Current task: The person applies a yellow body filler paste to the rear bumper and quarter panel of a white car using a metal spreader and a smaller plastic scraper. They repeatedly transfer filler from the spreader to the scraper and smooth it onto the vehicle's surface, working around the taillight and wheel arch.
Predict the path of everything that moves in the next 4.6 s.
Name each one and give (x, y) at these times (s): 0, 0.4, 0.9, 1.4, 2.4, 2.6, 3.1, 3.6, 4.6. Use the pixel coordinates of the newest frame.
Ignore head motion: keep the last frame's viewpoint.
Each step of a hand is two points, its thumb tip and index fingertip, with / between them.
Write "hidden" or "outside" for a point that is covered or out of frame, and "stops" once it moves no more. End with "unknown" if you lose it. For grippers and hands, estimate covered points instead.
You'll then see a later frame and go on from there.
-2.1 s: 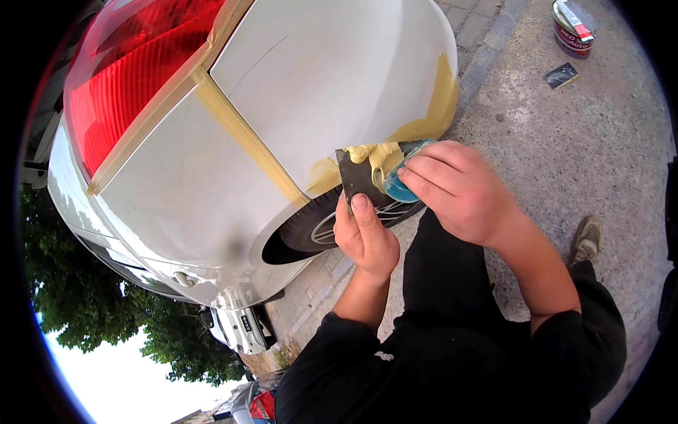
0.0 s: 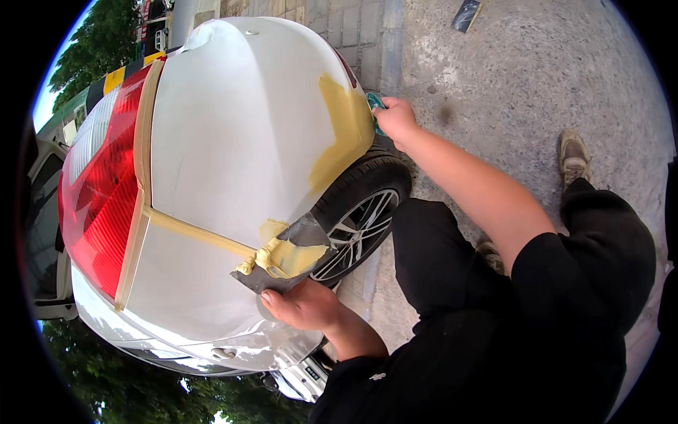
metal spreader with yellow filler: (284, 257) (291, 251) (290, 250) (291, 246) (295, 242) (296, 245) stops
teal plastic scraper: (375, 110) (383, 111) (374, 102) (373, 97) (373, 127) (353, 91) (362, 153) (342, 84) (338, 73)
left hand: (263, 298)/(257, 268) (268, 292)/(264, 262) (268, 291)/(261, 261) (269, 286)/(262, 257) (271, 282)/(268, 252) (272, 283)/(268, 252) (272, 280)/(269, 249) (273, 284)/(269, 255) (274, 285)/(271, 255)
right hand: (374, 109)/(371, 106) (379, 111)/(376, 105) (371, 106)/(367, 96) (375, 102)/(367, 91) (387, 131)/(370, 122) (369, 101)/(356, 90) (382, 149)/(364, 142) (356, 89)/(343, 78) (349, 79)/(340, 69)

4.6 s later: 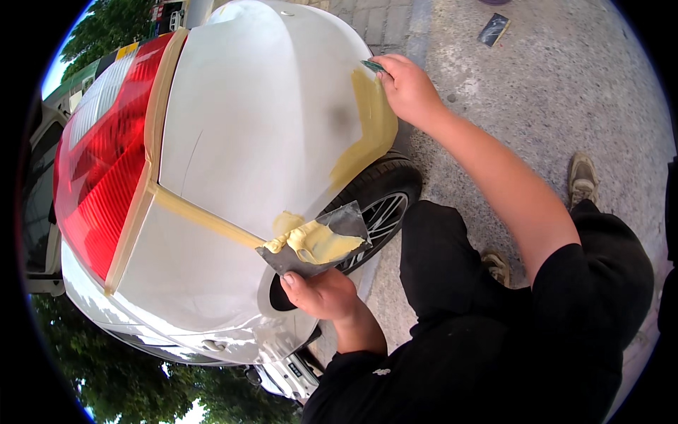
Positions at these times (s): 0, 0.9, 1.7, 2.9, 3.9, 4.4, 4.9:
metal spreader with yellow filler: (315, 243) (319, 241) (315, 243) (322, 244) (320, 250) (318, 258) (324, 251)
teal plastic scraper: (373, 67) (384, 112) (381, 80) (370, 128) (411, 142) (392, 153) (406, 161)
left hand: (285, 280)/(285, 248) (288, 281)/(286, 246) (284, 281)/(284, 249) (293, 281)/(291, 249) (290, 288)/(285, 255) (288, 295)/(283, 263) (292, 290)/(289, 255)
right hand: (384, 75)/(375, 63) (395, 117)/(384, 108) (391, 87)/(382, 79) (387, 130)/(375, 121) (411, 133)/(408, 133) (392, 144)/(392, 141) (406, 155)/(404, 150)

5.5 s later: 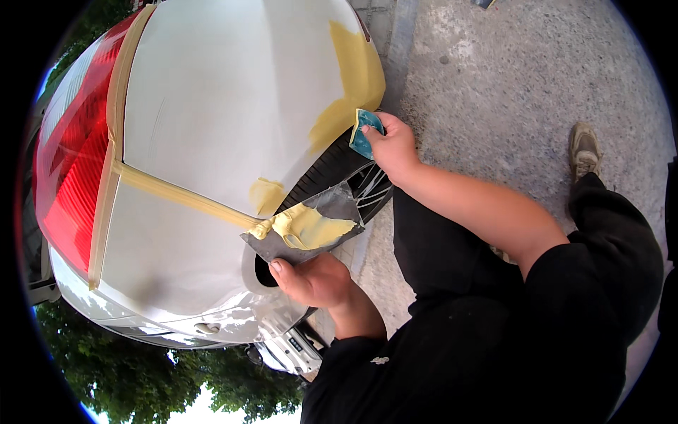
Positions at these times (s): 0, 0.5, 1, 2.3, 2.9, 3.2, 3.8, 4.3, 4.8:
metal spreader with yellow filler: (304, 227) (302, 222) (305, 219) (288, 185) (271, 226) (271, 233) (277, 240) (280, 230) (292, 218)
teal plastic scraper: (366, 132) (393, 127) (403, 109) (308, 209) (402, 120) (396, 109) (385, 111) (395, 109) (376, 116)
left hand: (272, 273)/(266, 236) (267, 268)/(265, 230) (271, 259)/(269, 223) (283, 222)/(274, 196) (248, 277)/(249, 250) (247, 281)/(244, 256) (254, 288)/(247, 262) (255, 281)/(252, 252) (260, 267)/(258, 236)
right hand: (363, 128)/(361, 122) (393, 122)/(393, 118) (407, 99)/(406, 97) (332, 205)/(313, 197) (401, 111)/(400, 111) (396, 100)/(396, 99) (383, 102)/(383, 100) (396, 101)/(397, 98) (374, 108)/(373, 100)

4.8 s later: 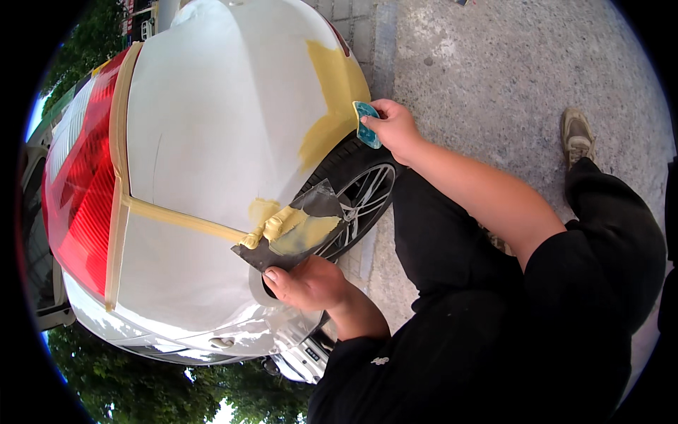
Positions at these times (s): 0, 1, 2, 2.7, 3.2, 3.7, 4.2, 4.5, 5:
metal spreader with yellow filler: (291, 230) (286, 226) (286, 235) (336, 213) (379, 205) (372, 172) (147, 60) hidden hidden
teal plastic scraper: (367, 124) (389, 111) (374, 128) (375, 144) (337, 190) (363, 130) outside hidden hidden
left hand: (264, 278)/(261, 249) (262, 272)/(260, 242) (265, 282)/(259, 255) (299, 239)/(305, 211) (328, 206)/(347, 190) (323, 174)/(346, 154) (136, 107)/(154, 42) unknown
right hand: (364, 117)/(363, 109) (385, 104)/(385, 99) (379, 119)/(379, 115) (376, 148)/(381, 128) (370, 205)/(362, 167) (365, 164)/(341, 124) (187, 42)/(143, 1) unknown

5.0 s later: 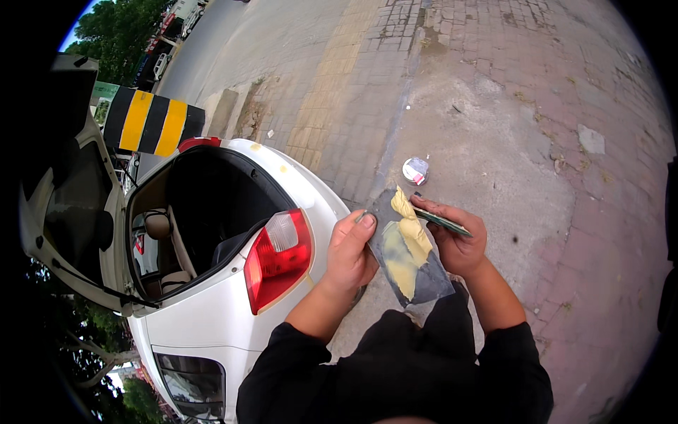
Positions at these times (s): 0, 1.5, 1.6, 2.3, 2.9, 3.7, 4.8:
metal spreader with yellow filler: (408, 247) outside outside outside (264, 31) (218, 52) (186, 114)
teal plastic scraper: (441, 222) outside outside outside hidden hidden (234, 69)
left hand: (370, 218)/(395, 215) outside outside (287, 3)/(294, 1) (252, 33)/(257, 37) (211, 60)/(214, 58) (183, 120)/(186, 119)
right hand: (424, 228)/(421, 209) outside outside outside (401, 24)/(405, 25) (308, 24)/(313, 26) (232, 74)/(237, 71)

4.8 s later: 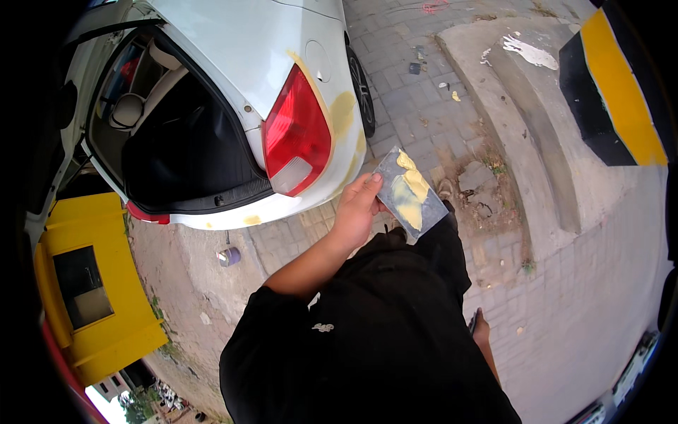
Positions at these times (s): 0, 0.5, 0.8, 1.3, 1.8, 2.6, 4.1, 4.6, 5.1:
metal spreader with yellow filler: (409, 193) (365, 134) (330, 109) (305, 104) (307, 84) (263, 67) stops
teal plastic scraper: (474, 321) (468, 115) (409, 88) (340, 90) (353, 133) (358, 129) (345, 139) (358, 123) (338, 150)
left hand: (372, 176)/(391, 178) (323, 139)/(341, 132) (293, 125)/(305, 111) (283, 117)/(297, 103) (283, 91)/(290, 83) (247, 67)/(246, 58) (254, 61)/(248, 47) stops
right hand: (480, 307)/(470, 314) (476, 105)/(469, 101) (409, 94)/(401, 77) (354, 108)/(341, 86) (370, 137)/(360, 126) (357, 127)/(358, 126) (346, 142)/(345, 135) (357, 124)/(356, 121) (342, 153)/(340, 144)

